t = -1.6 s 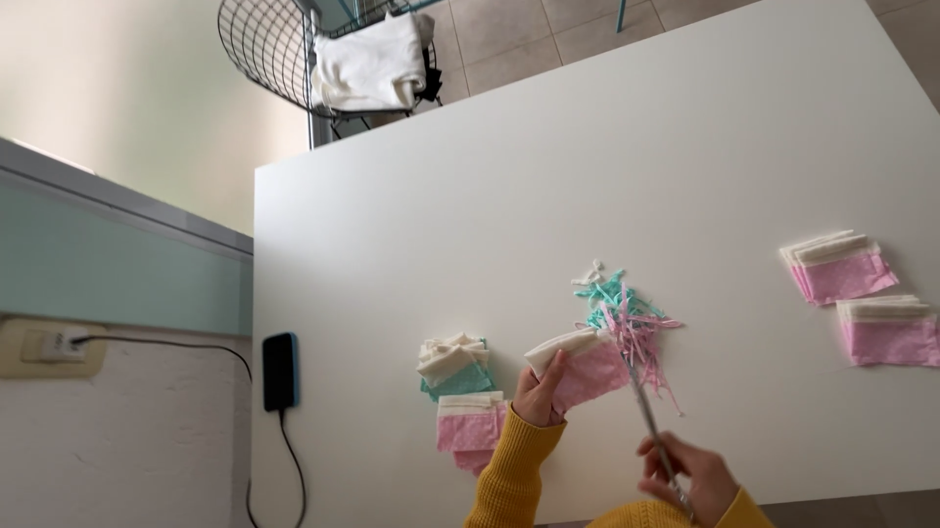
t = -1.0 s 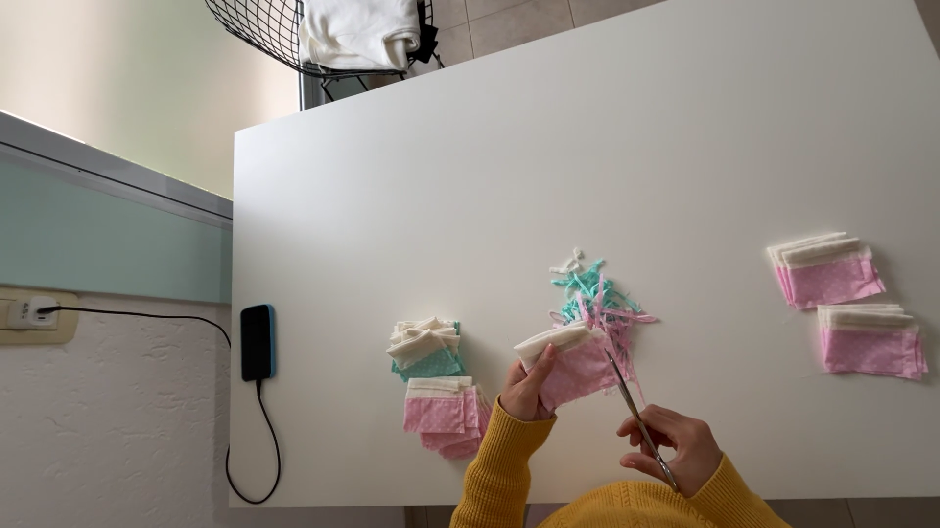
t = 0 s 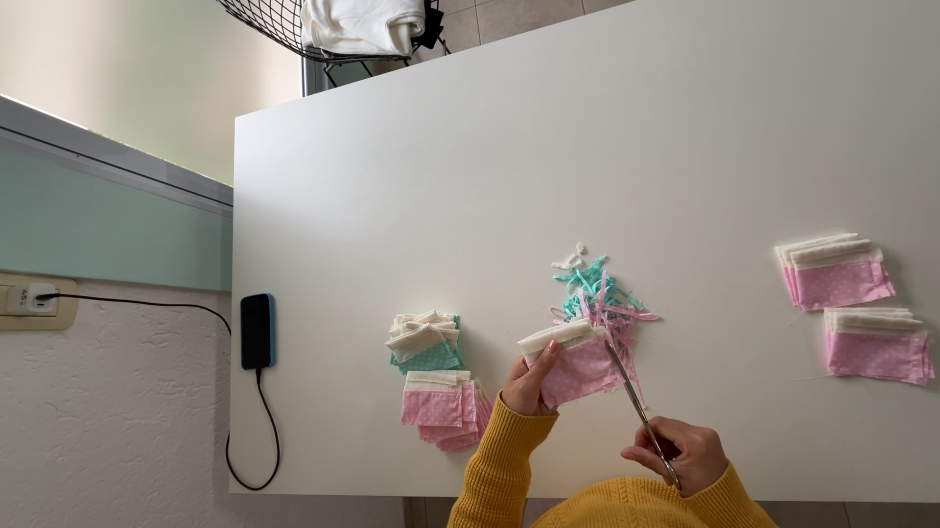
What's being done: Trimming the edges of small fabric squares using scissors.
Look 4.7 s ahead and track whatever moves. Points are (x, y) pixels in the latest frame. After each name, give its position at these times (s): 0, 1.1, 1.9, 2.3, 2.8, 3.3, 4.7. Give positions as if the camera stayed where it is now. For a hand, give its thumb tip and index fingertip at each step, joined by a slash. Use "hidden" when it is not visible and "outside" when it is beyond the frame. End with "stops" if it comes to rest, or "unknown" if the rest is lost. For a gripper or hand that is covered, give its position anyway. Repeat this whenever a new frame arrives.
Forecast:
metal scissors: (639, 409) (637, 399) (628, 391) (653, 350) (615, 301) (637, 407) (625, 403)
pink fabric square with white band: (571, 364) (578, 365) (579, 371) (572, 368) (595, 386) (553, 348) (563, 355)
left hand: (549, 347)/(564, 340) (554, 352)/(567, 346) (554, 357)/(569, 352) (551, 355)/(567, 346) (560, 387)/(582, 363) (541, 351)/(554, 345) (543, 353)/(557, 354)
right hand: (625, 451)/(642, 444) (619, 438)/(636, 434) (611, 428)/(629, 426) (620, 388)/(620, 369) (603, 345)/(610, 327) (627, 458)/(628, 434) (618, 456)/(631, 442)

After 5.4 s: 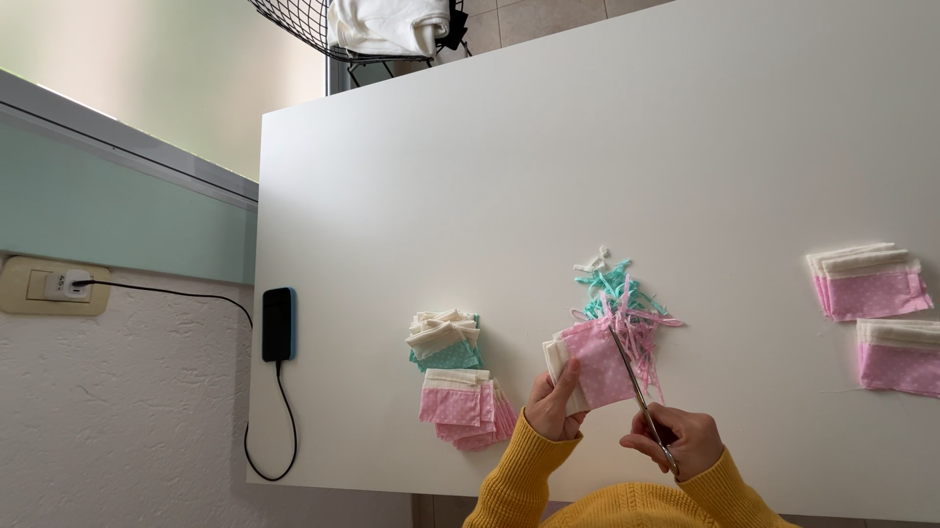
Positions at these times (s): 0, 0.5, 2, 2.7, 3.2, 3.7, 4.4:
metal scissors: (640, 399) (635, 384) (748, 437) (896, 389) (768, 323) (636, 423) (650, 391)
pink fabric square with white band: (590, 365) (596, 373) (459, 408) stops
pink fabric square with white band: (874, 285) (874, 285) (874, 285) (894, 300) (709, 370) (549, 364) (574, 352)
left hand: (570, 361)/(581, 373) (575, 370)/(587, 380) (762, 283)/(755, 270) (794, 308)/(787, 294) (653, 336)/(684, 319) (542, 341)/(559, 327) (555, 339)/(571, 328)
right hand: (623, 441)/(638, 433) (621, 428)/(630, 408) (721, 448)/(719, 448) (889, 380)/(860, 386) (705, 358)/(731, 347) (619, 461)/(621, 429) (634, 431)/(643, 412)

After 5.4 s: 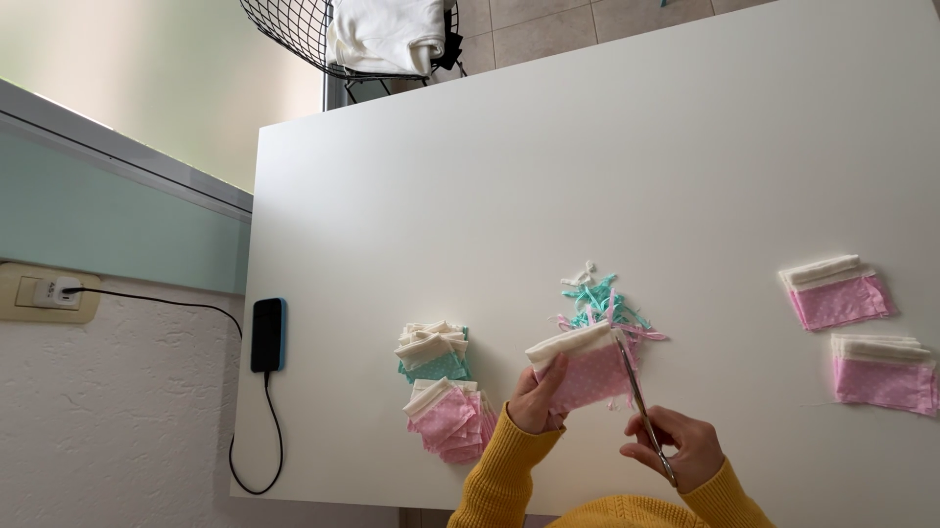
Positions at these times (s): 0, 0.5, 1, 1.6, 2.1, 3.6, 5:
metal scissors: (642, 409) (645, 404) (644, 397) (645, 395) (666, 317) (628, 413) (634, 405)
pink fabric square with white band: (580, 367) (590, 370) (593, 376) (591, 374) (579, 357) (566, 353) (580, 363)
right hand: (623, 449)/(635, 434) (619, 435)/(639, 431) (619, 434)/(631, 416) (621, 425)/(636, 426) (623, 358)/(627, 339) (607, 459)/(623, 435) (613, 447)/(631, 434)

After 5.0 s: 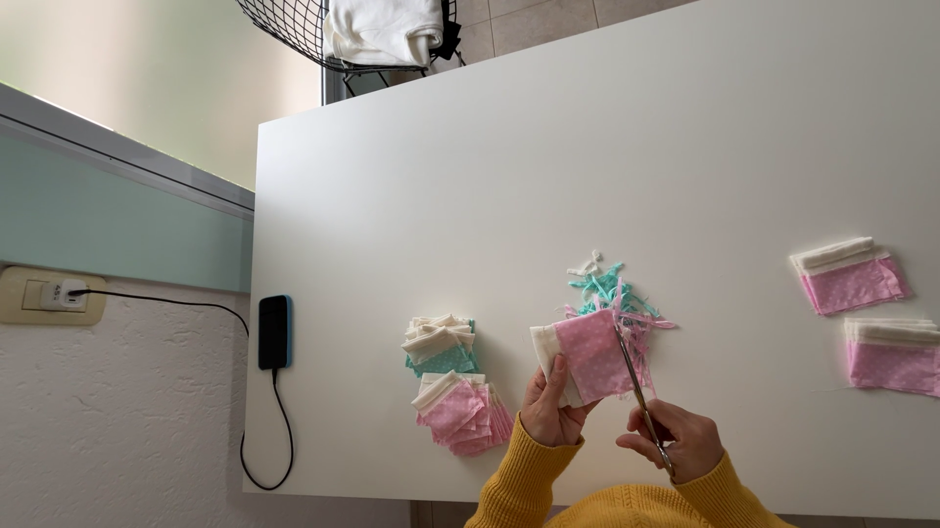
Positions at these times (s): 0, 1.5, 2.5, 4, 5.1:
metal scissors: (640, 399) (644, 392) (829, 452) (646, 438) (662, 428)
pink fabric square with white band: (585, 358) (480, 405) (449, 402) stops
pink fabric square with white band: (849, 277) (849, 277) (799, 286) (559, 367) (598, 381)
left hand: (555, 361)/(574, 347) (472, 395)/(480, 371) (738, 273)/(732, 261) (548, 349)/(564, 345) (570, 366)/(590, 344)
right hand: (619, 441)/(638, 428) (664, 401)/(635, 426) (789, 464)/(789, 463) (630, 481)/(634, 456) (646, 469)/(658, 449)

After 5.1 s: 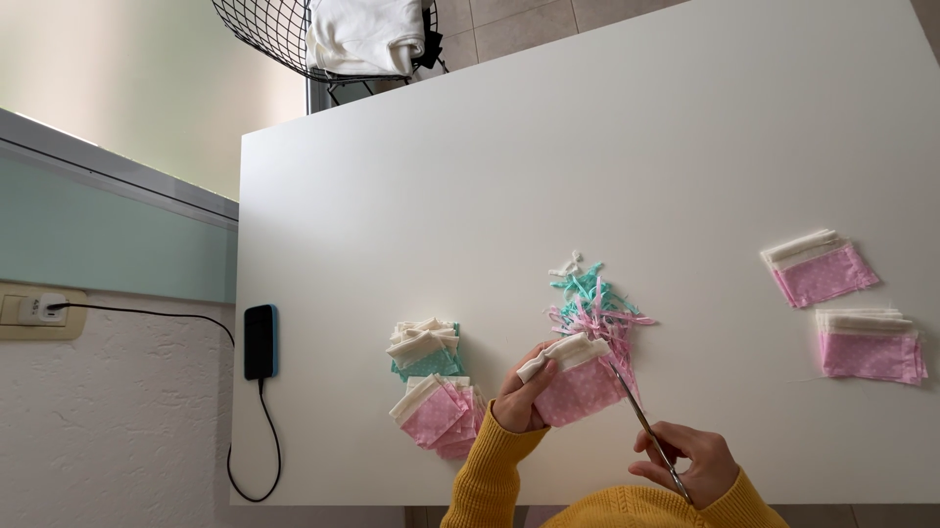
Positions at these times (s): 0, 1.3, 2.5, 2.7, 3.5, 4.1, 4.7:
metal scissors: (646, 424) (652, 419) (648, 422) (645, 418) (634, 411) (649, 309) (624, 412)
pink fabric square with white band: (573, 381) (577, 386) (583, 389) (586, 392) (589, 374) (575, 363) (539, 355)
left hand: (551, 366)/(571, 343) (559, 371)/(577, 346) (559, 373)/(577, 352) (561, 376)/(579, 355) (566, 363)/(584, 345) (554, 374)/(569, 355) (523, 356)/(537, 353)
right hand: (632, 466)/(643, 445) (638, 458)/(654, 432) (636, 468)/(651, 452) (637, 468)/(646, 448) (617, 448)/(631, 442) (615, 349)/(619, 331) (620, 463)/(617, 436)

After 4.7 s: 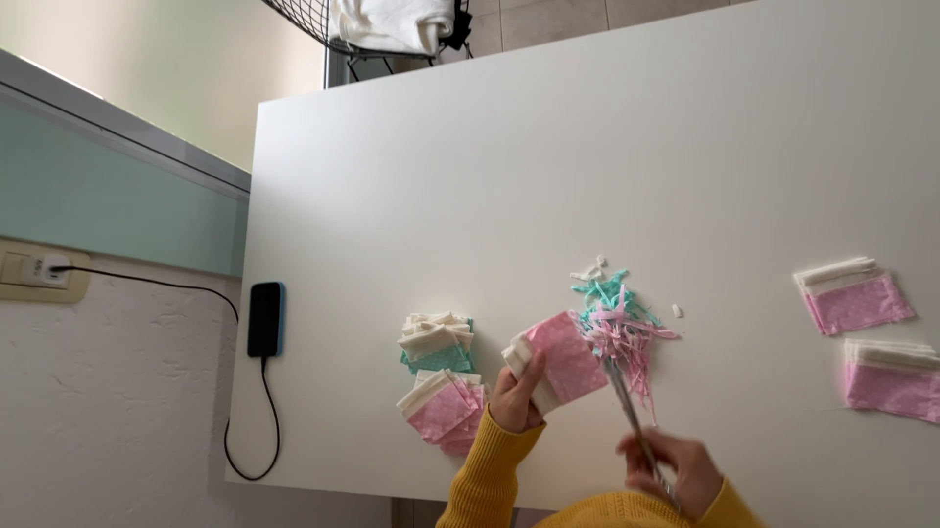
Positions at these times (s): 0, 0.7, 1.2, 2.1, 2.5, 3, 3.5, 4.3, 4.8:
metal scissors: (634, 424) (627, 425) (631, 426) (633, 422) (635, 418) (635, 416) (648, 413) (660, 408) (708, 457)
pink fabric square with white band: (557, 362) (562, 368) (566, 370) (573, 371) (583, 385) (589, 389) (605, 392) (472, 405) (424, 420)
left hand: (537, 362)/(551, 359) (542, 363)/(559, 358) (544, 365)/(561, 361) (556, 367)/(567, 369) (564, 377)/(578, 373) (572, 382)/(584, 381) (592, 380)/(603, 387) (443, 385)/(440, 377) (729, 306)/(723, 298)
right hand: (629, 476)/(627, 447) (617, 480)/(625, 455) (618, 476)/(626, 451) (625, 477)/(639, 464) (621, 467)/(635, 452) (621, 463)/(629, 452) (623, 444)/(635, 439) (646, 431)/(643, 431) (687, 481)/(689, 482)

